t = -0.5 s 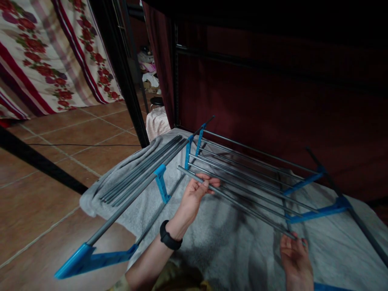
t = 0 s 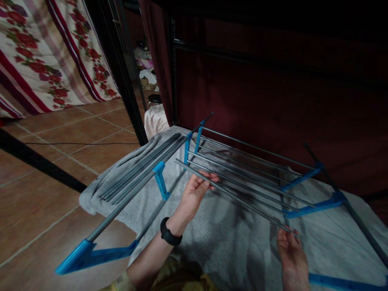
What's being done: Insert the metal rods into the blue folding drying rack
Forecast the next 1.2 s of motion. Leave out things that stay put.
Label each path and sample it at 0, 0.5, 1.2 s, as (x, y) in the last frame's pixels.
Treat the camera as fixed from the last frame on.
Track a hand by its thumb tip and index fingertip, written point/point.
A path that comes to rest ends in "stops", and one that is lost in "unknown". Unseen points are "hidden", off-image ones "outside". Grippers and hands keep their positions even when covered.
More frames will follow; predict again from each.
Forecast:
grey metal rod: (230, 195) (204, 176) (262, 199)
left hand: (212, 181)/(209, 177) (225, 190)/(224, 186) (243, 203)/(259, 193)
right hand: (288, 233)/(296, 233) (252, 224)/(252, 222) (264, 216)/(263, 211)

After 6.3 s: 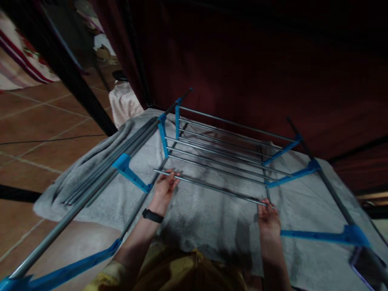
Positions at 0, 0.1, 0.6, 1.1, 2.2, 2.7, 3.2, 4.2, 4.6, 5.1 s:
grey metal rod: (210, 187) (211, 186) (208, 183) (205, 184) (206, 187) (211, 190) (213, 194) (215, 195) stops
left hand: (174, 175)/(172, 171) (174, 176)/(173, 173) (176, 177)/(175, 174) (183, 179)/(178, 182) (183, 179)/(180, 181) (183, 181)/(182, 180) (181, 181)/(181, 182) (184, 184)/(179, 181) stops

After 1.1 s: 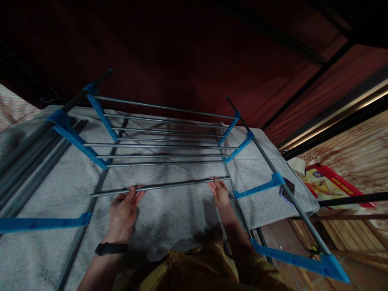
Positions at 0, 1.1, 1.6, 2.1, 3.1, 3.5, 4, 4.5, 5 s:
grey metal rod: (165, 185) (167, 187) (174, 188) (177, 191) (180, 191) (180, 191) (181, 191) (181, 190) (178, 190)
right hand: (215, 180)/(218, 183) (215, 181)/(216, 181) (216, 184)/(216, 181) (218, 184)/(218, 184) (217, 184)/(216, 184) (215, 185)/(215, 186) (218, 188)/(218, 185) (219, 183)/(219, 187) (219, 184)/(219, 185)

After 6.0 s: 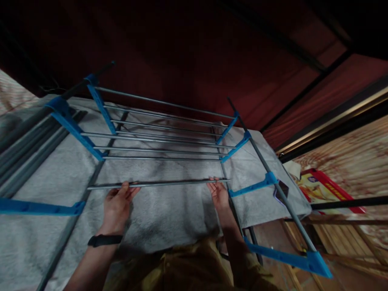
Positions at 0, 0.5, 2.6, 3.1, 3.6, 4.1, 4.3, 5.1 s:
grey metal rod: (164, 184) (164, 183) (156, 188) (153, 188) (156, 170) (139, 133) (169, 113) (166, 173)
left hand: (132, 182)/(125, 189) (134, 182)/(130, 186) (94, 178)/(100, 178) (95, 177)/(98, 176) (128, 172)/(128, 165) (163, 181)/(164, 170) (156, 179)/(162, 173) (138, 188)/(154, 175)

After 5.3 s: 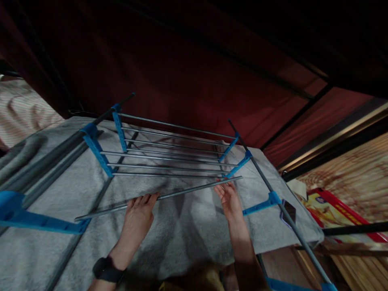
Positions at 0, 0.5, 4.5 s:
grey metal rod: (167, 196) (166, 200) (158, 223)
right hand: (224, 185)/(226, 182) (225, 187)/(227, 188) (228, 214)/(230, 214)

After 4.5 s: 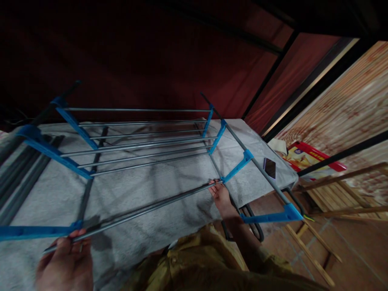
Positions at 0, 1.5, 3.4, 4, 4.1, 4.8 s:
grey metal rod: (152, 206) (154, 208) (158, 192) (110, 182) (105, 181) (125, 162)
right hand: (215, 182)/(217, 182) (221, 171)/(217, 175) (200, 177)/(202, 175) (187, 193)/(185, 192) (182, 199)/(179, 199) (178, 194)/(178, 191)

